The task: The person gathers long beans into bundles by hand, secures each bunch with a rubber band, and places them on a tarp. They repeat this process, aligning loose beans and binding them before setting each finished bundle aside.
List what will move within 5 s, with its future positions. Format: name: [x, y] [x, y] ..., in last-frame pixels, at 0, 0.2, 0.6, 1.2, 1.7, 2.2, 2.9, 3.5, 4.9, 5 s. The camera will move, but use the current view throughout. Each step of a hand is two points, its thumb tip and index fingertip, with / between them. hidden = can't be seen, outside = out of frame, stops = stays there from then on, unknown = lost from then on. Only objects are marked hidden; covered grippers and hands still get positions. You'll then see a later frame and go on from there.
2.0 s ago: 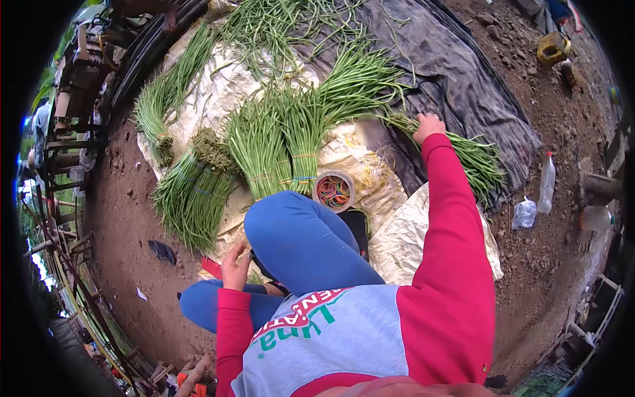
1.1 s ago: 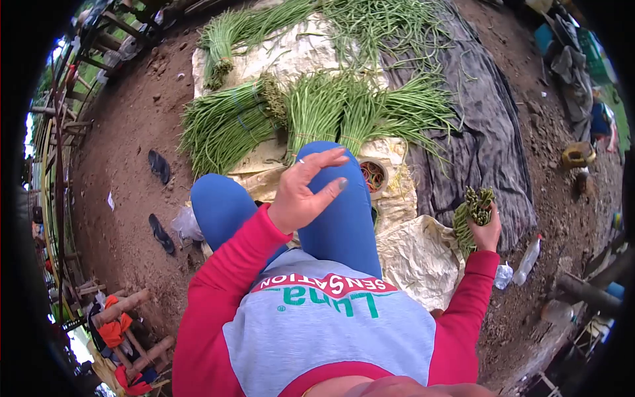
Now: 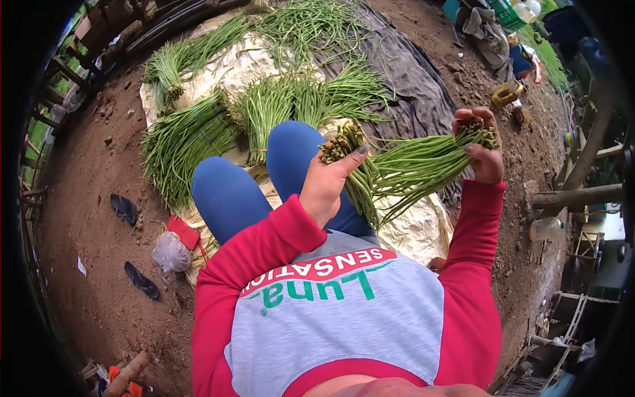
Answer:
long bean bundle with blue band: [432, 161] [476, 161] [333, 161] [256, 206] [253, 214] [263, 212] stops
long bean bundle with yellow band: [357, 179] [396, 178] [333, 190] [292, 228] stops
handful of loose long beans: hidden hidden [240, 283] [240, 283] [248, 288] [203, 280] [124, 219] [216, 221] [169, 264] [181, 277]
left hand: [364, 148]/[361, 134] [415, 164]/[413, 151] [280, 177]/[280, 158] [219, 264]/[216, 259] [229, 254]/[227, 254] [190, 268]/[193, 268] [81, 268]/[86, 264] [206, 269]/[205, 262] [147, 263]/[150, 239] [156, 288]/[156, 279]
right hand: [472, 149]/[471, 110] [525, 163]/[529, 117] [304, 162]/[254, 139] [233, 229]/[211, 212] [227, 237]/[214, 223] [188, 239]/[163, 209] [175, 184]/[169, 184] [204, 173]/[207, 168] [158, 269]/[153, 268] [178, 269]/[173, 269]

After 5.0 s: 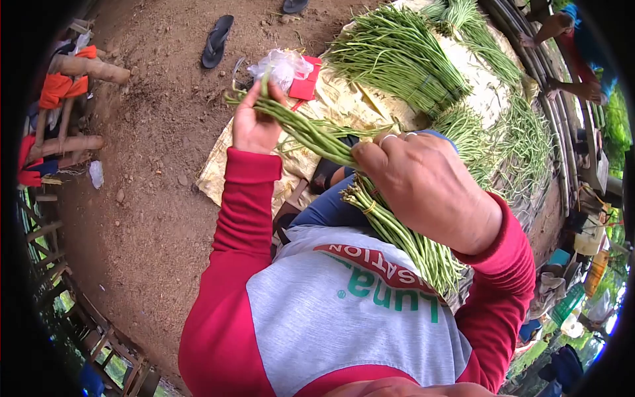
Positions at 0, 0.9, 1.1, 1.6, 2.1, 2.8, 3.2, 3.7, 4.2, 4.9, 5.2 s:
handful of loose long beans: [313, 134] [245, 160] [252, 162] stops
a few loose long beans: [342, 132] [342, 132] [342, 132] [339, 129] [499, 145] [465, 254] hidden hidden hidden [482, 290] [482, 290]
long bean bundle with orange band: hidden hidden hidden hidden [476, 210] [476, 210] [476, 210] [476, 210] [476, 208] [506, 286] [526, 260]
orange rubber band: hidden hidden hidden hidden hidden hidden hidden hidden hidden [525, 299] [547, 253]
left hand: [252, 82]/[267, 79] [264, 158]/[247, 144] [305, 144]/[309, 129] [332, 131]/[333, 129] [453, 116]/[462, 111] [438, 163]/[437, 144] [412, 154]/[420, 132] [415, 154]/[422, 130] [412, 153]/[419, 129] [403, 155]/[388, 153] [404, 175]/[391, 156]
right hand: [381, 172]/[379, 163] [459, 160]/[460, 136] [453, 155]/[456, 136] [441, 152]/[444, 140] [469, 125]/[482, 102] [450, 262]/[449, 263] [452, 200]/[450, 198] [484, 192]/[484, 190] [477, 199]/[477, 196] [528, 299]/[531, 292] [550, 261]/[553, 245]

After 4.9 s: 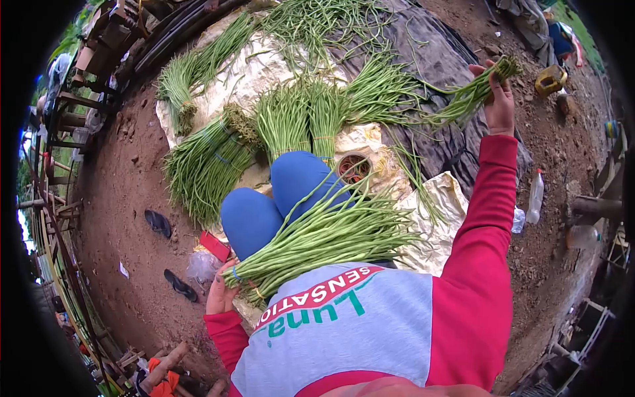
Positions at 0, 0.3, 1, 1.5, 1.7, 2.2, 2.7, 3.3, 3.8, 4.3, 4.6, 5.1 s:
a few loose long beans: [417, 184] [417, 184] [417, 184] [417, 184] [417, 184] [417, 184] [410, 166] [445, 171] [317, 150] [235, 182] [224, 190] [215, 194]
long bean bundle with orange band: [474, 94] [390, 104] [268, 233] [229, 211] [255, 183] [294, 249] [312, 252] [297, 233] stops
orange rubber band: [495, 75] [351, 85] [229, 245] [198, 220] [213, 176] [214, 235] [226, 258] [233, 249] stops
left hand: [216, 275]/[231, 262] [236, 269]/[236, 258] [234, 270]/[221, 256] [194, 255]/[195, 208] [189, 199]/[204, 161] [204, 245]/[222, 229] [219, 265]/[234, 249] [238, 273]/[246, 274] [254, 152]/[278, 122] [182, 172]/[194, 153] [188, 179]/[193, 164] [167, 182]/[169, 167]
right hand: [494, 74]/[486, 63] [343, 102]/[330, 77] [240, 268]/[223, 247] [202, 255]/[211, 238] [231, 229]/[230, 217] [394, 239]/[368, 226] [412, 181]/[422, 176] [444, 169]/[436, 171] [339, 152]/[332, 163] [253, 175]/[255, 187] [234, 180]/[240, 185] [227, 193]/[239, 198]

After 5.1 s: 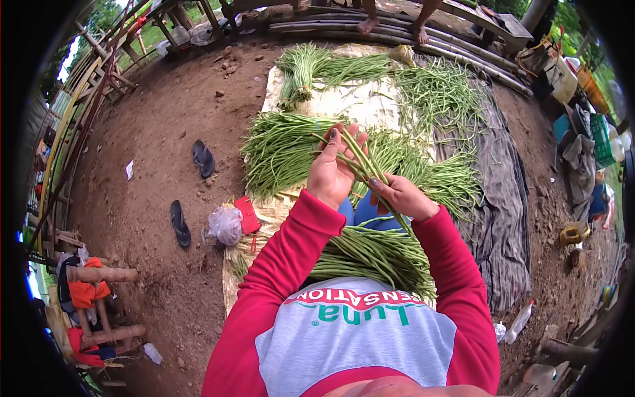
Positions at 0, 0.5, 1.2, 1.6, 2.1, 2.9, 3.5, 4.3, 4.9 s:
a few loose long beans: [369, 171] [358, 170] [267, 162] [220, 172] [324, 168] hidden hidden hidden hidden
long bean bundle with orange band: [369, 241] [369, 241] [369, 241] [353, 238] [358, 175] [352, 169] [325, 180] [380, 140] [370, 147]
orange rubber band: [321, 223] [321, 223] [321, 223] [333, 190] [354, 130] [364, 130] [391, 131] [424, 135] [429, 128]
left hand: [333, 132]/[340, 124] [361, 130]/[370, 145] [241, 121]/[273, 114] [156, 143]/[176, 141] [325, 129]/[350, 138] [386, 159]/[389, 138] [368, 171]/[361, 151] [419, 136]/[418, 130] [405, 142]/[401, 133]
right hand: [373, 177]/[367, 187] [353, 181]/[367, 201] [324, 156]/[318, 158] [320, 234]/[327, 207] [348, 144]/[362, 127] [378, 157]/[382, 138] [477, 97]/[482, 103] [432, 140]/[433, 130] [441, 130]/[438, 120]

